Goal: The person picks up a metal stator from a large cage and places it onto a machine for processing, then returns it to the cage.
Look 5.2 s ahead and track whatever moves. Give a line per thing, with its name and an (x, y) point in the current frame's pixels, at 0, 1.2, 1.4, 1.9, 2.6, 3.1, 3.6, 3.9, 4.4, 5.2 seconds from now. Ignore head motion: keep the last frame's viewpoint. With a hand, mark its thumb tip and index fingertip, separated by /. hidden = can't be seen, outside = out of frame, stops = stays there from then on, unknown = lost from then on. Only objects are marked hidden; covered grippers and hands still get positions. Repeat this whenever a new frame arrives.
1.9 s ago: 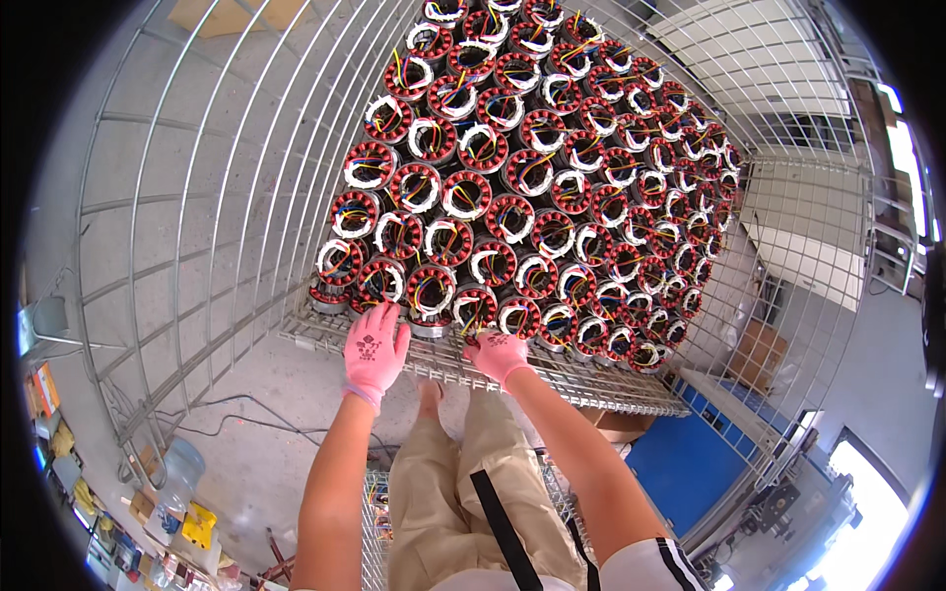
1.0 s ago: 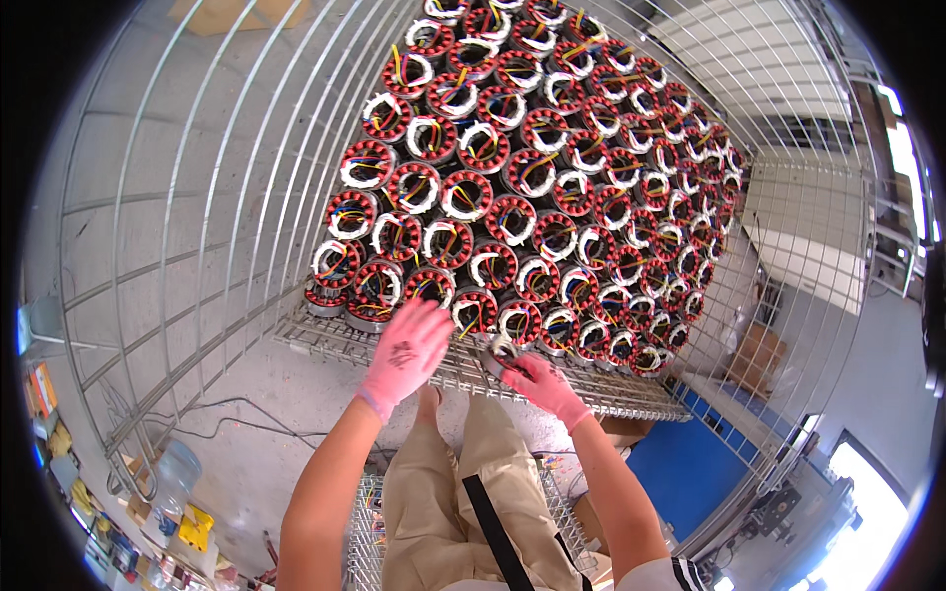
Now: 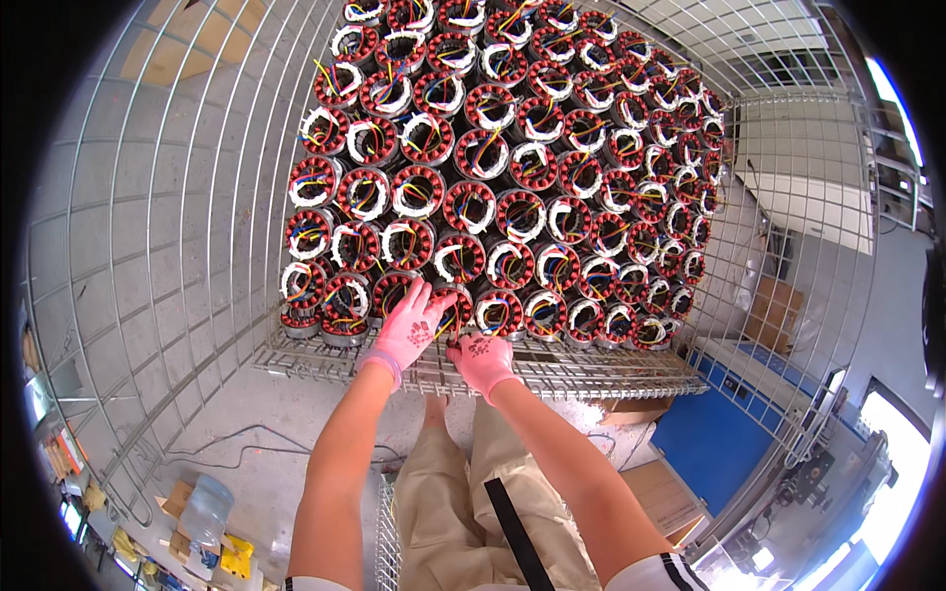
red and steel stator with lead wires: (464, 343) (467, 335) (465, 334) (451, 342) (457, 347) (449, 344) (445, 346) (446, 344) (446, 344) (437, 343)
left hand: (426, 319)/(438, 299) (448, 316)/(483, 287) (443, 309)/(485, 285) (426, 339)/(425, 305) (400, 329)/(407, 313) (407, 348)/(402, 319) (439, 365)/(421, 330) (435, 361)/(421, 332) (441, 364)/(421, 338) (373, 338)/(374, 315)
right hand: (449, 348)/(465, 347) (456, 349)/(468, 347) (452, 348)/(467, 347) (450, 353)/(459, 344) (449, 359)/(479, 347) (443, 358)/(461, 332) (435, 355)/(458, 324) (439, 343)/(457, 327) (438, 338)/(442, 322) (425, 351)/(468, 329)

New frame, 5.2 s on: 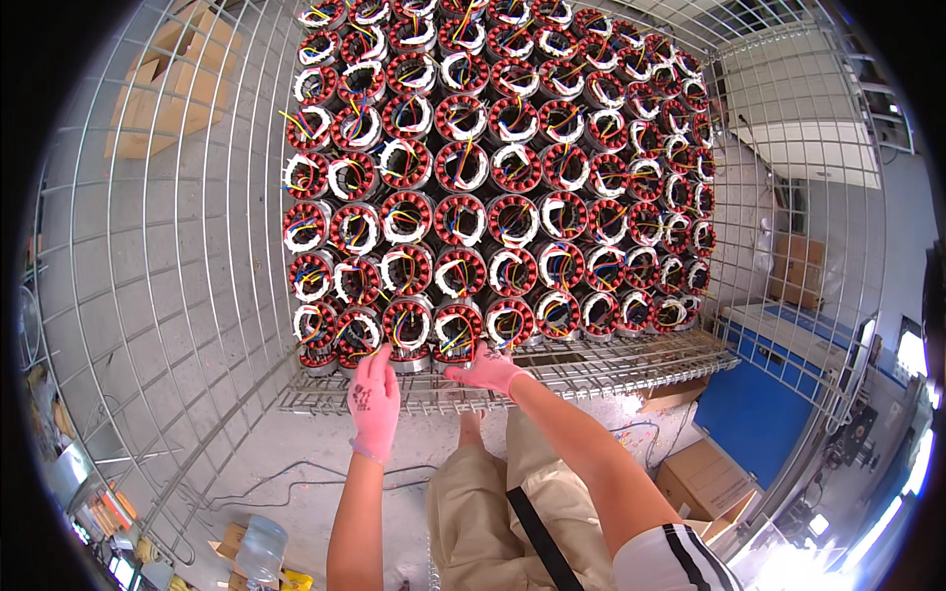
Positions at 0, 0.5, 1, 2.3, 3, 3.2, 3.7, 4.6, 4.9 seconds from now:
red and steel stator with lead wires: hidden hidden hidden (588, 578) outside outside outside (849, 491) (846, 489)
left hand: (389, 369)/(386, 348) (394, 374)/(395, 361) (403, 382)/(397, 358) (625, 583)/(618, 570) outside/(728, 586) (787, 553)/(772, 561) (848, 490)/(837, 494) (889, 412)/(880, 413) (888, 393)/(883, 395)
right hand: (444, 373)/(485, 345) (454, 380)/(485, 349) (618, 519)/(617, 503) (590, 578)/(589, 569) outside outside/(736, 583) outside/(778, 579) (852, 491)/(847, 481) (852, 487)/(846, 478)

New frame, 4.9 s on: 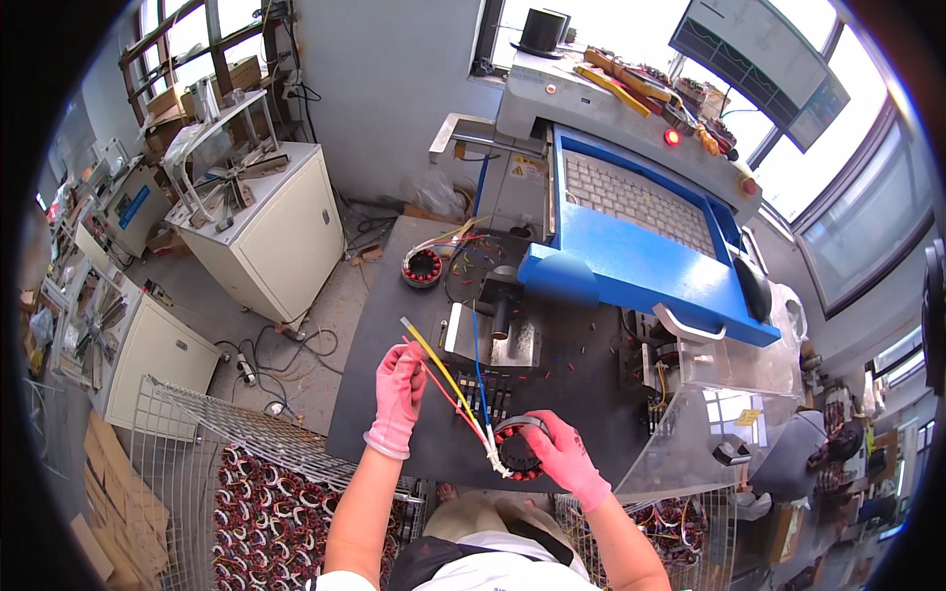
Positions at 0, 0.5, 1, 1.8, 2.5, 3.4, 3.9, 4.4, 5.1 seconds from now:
red and steel stator with lead wires: (522, 448) (519, 447) (513, 437) (531, 453) (510, 413) (500, 323) stops
left hand: (408, 346)/(417, 349) (456, 372)/(464, 389) (453, 386)/(450, 402) (381, 370)/(408, 383) (430, 363)/(432, 362) (457, 403)/(453, 386) (472, 445)/(473, 412) (470, 443)/(470, 418) (478, 448)/(477, 418)
right hand: (526, 431)/(525, 419) (523, 431)/(525, 420) (507, 436)/(523, 412) (536, 439)/(546, 427) (512, 408)/(527, 387) (487, 359)/(494, 349) (484, 371)/(487, 370) (480, 377)/(486, 372) (480, 371)/(482, 376)

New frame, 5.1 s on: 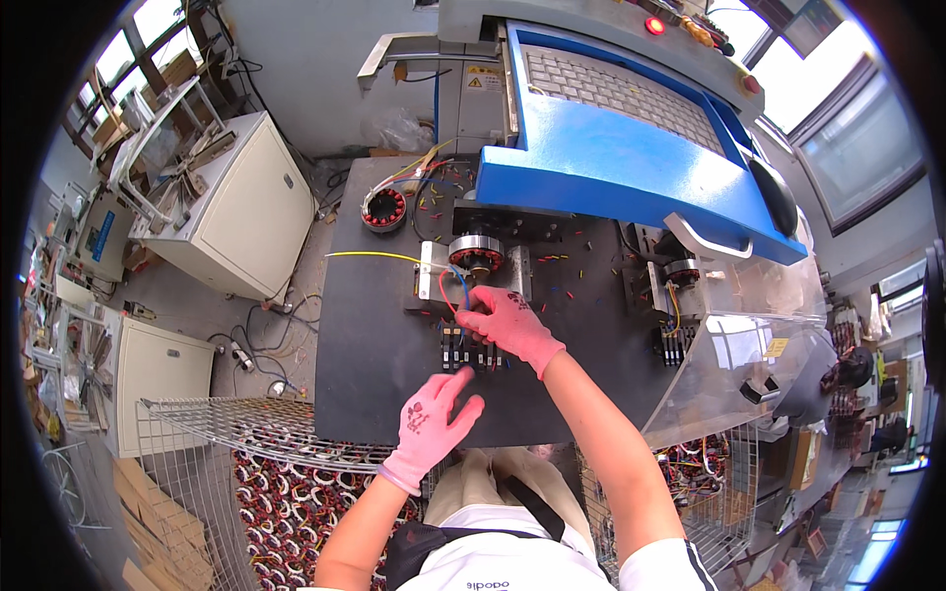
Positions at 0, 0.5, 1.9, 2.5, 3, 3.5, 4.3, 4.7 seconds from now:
red and steel stator with lead wires: (681, 272) (681, 272) (681, 272) (681, 272) (681, 272) (681, 272) (684, 269) (675, 442)
clear sliding safety cover: (742, 366) (742, 366) (742, 366) (700, 328) (601, 356) (460, 347) (450, 343) (450, 343)
left hand: (472, 407)/(467, 372) (458, 403)/(455, 369) (452, 396)/(440, 360) (422, 385)/(418, 371) (594, 495)/(588, 482) (660, 414)/(663, 384) (667, 389)/(671, 360) (650, 426)/(672, 406)
right hand: (461, 316)/(465, 322) (461, 329)/(467, 323) (453, 332)/(460, 324) (790, 387)/(789, 388) (671, 436)/(665, 430) (581, 459)/(573, 449) (676, 274)/(677, 253) (689, 410)/(685, 383)

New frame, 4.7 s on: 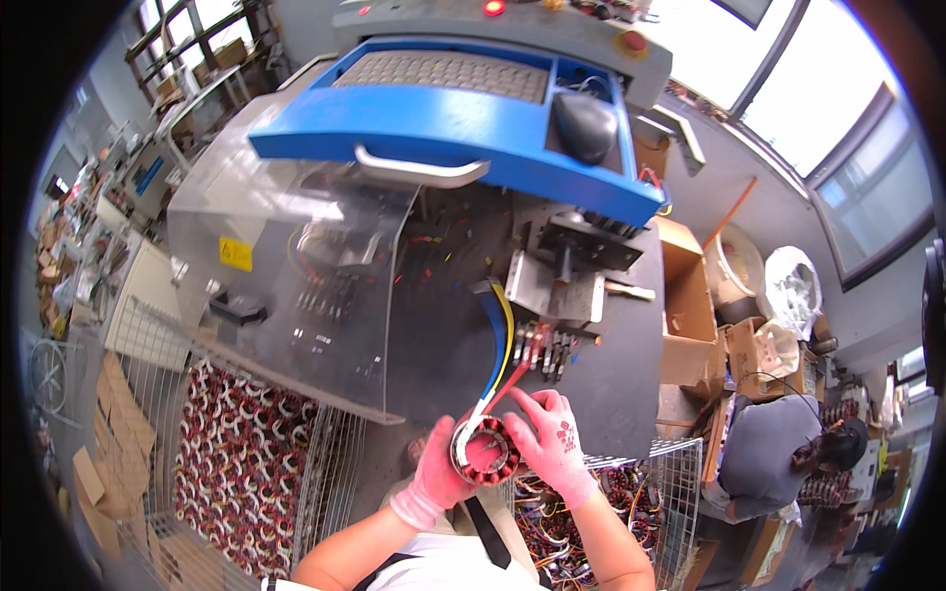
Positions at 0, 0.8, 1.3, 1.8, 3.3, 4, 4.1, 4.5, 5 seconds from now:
red and steel stator with lead wires: (485, 451) (293, 553) (267, 563) (306, 515) (327, 518) (320, 520) (311, 524) (329, 518) (321, 524)
left hand: (444, 413)/(496, 409) (274, 537)/(295, 526) (260, 565)/(263, 545) (293, 562)/(285, 564) (294, 557)/(289, 559) stops
right hand: (514, 419)/(520, 388) (291, 549)/(288, 542) (275, 575)/(272, 564) (311, 527)/(316, 519) (323, 529)/(330, 506) (318, 531)/(325, 513) (305, 532)/(321, 523) (321, 530)/(337, 506) (314, 531)/(327, 516)

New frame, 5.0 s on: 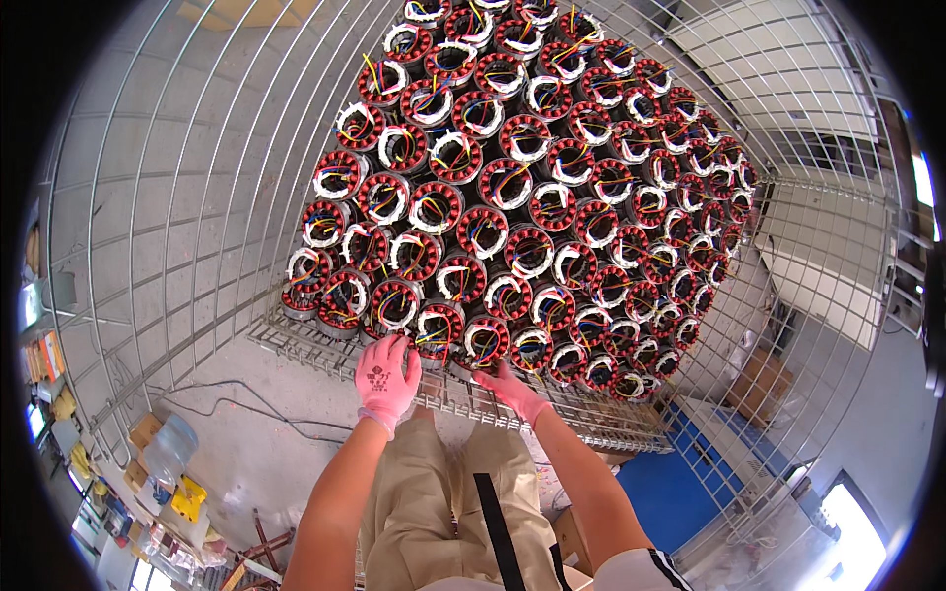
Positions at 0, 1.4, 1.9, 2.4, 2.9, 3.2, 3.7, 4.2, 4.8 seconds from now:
red and steel stator with lead wires: (480, 369) (471, 364) (467, 363) (464, 363) (460, 363) (454, 365) (454, 361) hidden hidden
left hand: (413, 354)/(405, 340) (442, 371)/(448, 352) (464, 381)/(450, 349) (467, 387)/(451, 348) (473, 383)/(443, 348) (464, 385)/(443, 350) (445, 370)/(440, 344) (436, 379)/(440, 359) (508, 514)/(514, 500)
right hand: (472, 374)/(484, 355) (457, 373)/(461, 349) (460, 363)/(454, 350) (462, 347)/(456, 339) (458, 354)/(454, 343) (450, 358)/(459, 343) (451, 365)/(472, 349) (550, 438)/(551, 415) (447, 577)/(440, 572)

